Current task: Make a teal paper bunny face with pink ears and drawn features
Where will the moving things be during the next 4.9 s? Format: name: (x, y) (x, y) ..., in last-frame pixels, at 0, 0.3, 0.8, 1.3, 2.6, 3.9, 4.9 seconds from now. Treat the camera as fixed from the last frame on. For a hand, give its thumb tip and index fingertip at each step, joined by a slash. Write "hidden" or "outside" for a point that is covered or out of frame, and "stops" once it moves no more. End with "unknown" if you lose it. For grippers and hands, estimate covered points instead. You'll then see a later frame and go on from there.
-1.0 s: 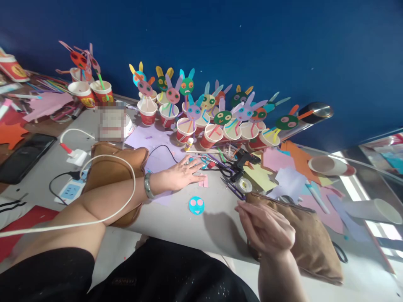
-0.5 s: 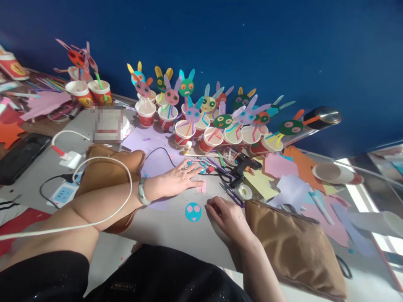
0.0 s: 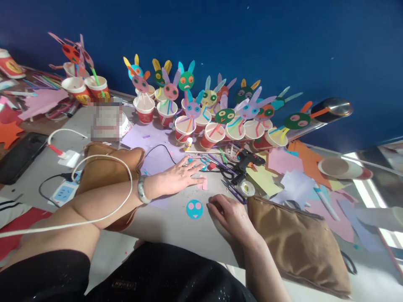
right hand: (209, 203)/(211, 205) (210, 203)/(211, 205) (210, 202)/(211, 204) (209, 202)/(210, 204) (209, 198)/(207, 194) (227, 223)/(224, 217) (225, 222)/(222, 216)

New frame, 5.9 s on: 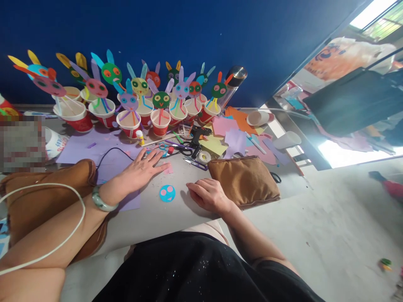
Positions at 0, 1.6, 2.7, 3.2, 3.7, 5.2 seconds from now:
yellow glue stick: (140, 138) (140, 138) (140, 138) (140, 138) (150, 173) (171, 172)
right hand: (191, 191)/(187, 189) (350, 94)/(385, 72) (215, 122)/(212, 121) (149, 143)/(151, 139) (146, 167)/(139, 166) (169, 175)/(167, 172)

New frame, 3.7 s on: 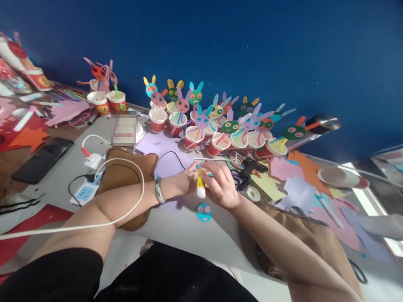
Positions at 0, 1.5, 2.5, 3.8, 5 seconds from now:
yellow glue stick: (201, 186) (216, 195) (222, 194) (221, 193) (227, 191)
left hand: (200, 181)/(205, 182) (197, 184)/(212, 185) stops
right hand: (198, 180)/(194, 176) (212, 195)/(211, 192) (216, 193)/(215, 191) (215, 191)/(216, 192) (220, 190)/(222, 190)

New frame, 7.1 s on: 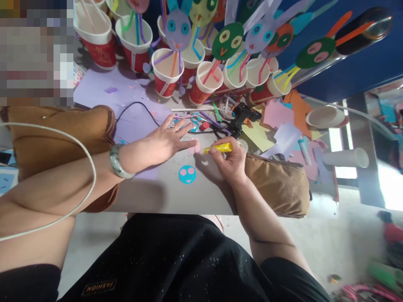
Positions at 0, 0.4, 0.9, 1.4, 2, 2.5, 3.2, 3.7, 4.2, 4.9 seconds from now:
yellow glue stick: (219, 148) (214, 149) (215, 147) (216, 149) (212, 147) (211, 154) (213, 150) (205, 150) (213, 149) (204, 153)
right hand: (209, 148)/(211, 148) (206, 147)/(209, 148) (207, 145)/(212, 146) (209, 146)/(212, 148) (206, 147)/(209, 147) (204, 151)/(208, 153) (204, 150)/(208, 151) (198, 150)/(201, 149) (205, 147)/(208, 148) (200, 151)/(202, 150)

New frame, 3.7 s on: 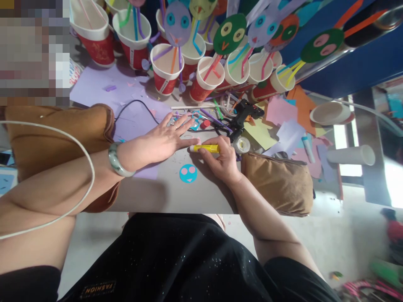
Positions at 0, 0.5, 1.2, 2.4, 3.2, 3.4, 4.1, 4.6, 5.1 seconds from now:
yellow glue stick: (206, 148) (214, 147) (205, 151) (204, 154) (244, 133) (238, 136) (187, 93) (184, 94) (181, 96)
right hand: (199, 148)/(201, 148) (206, 145)/(209, 146) (201, 150)/(202, 149) (198, 155)/(199, 151) (246, 130)/(244, 133) (240, 137)/(237, 128) (174, 89)/(189, 84) (180, 93)/(184, 90) (177, 94)/(181, 91)

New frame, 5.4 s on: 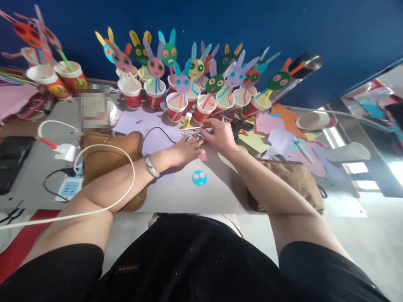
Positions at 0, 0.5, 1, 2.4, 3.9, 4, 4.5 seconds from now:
pink paper ear strip: (204, 156) (203, 155) (202, 154) (209, 148) (210, 145) (210, 143) (214, 142)
left hand: (190, 152)/(201, 153) (197, 147)/(199, 148) (193, 146)/(200, 149) (213, 147)/(207, 154) (202, 147)/(202, 149) stops
right hand: (201, 130)/(200, 123) (205, 151)/(202, 149) (203, 151)/(201, 149) (217, 145)/(216, 147) (215, 140)/(220, 137) (219, 137)/(219, 133) (220, 135)/(222, 141)

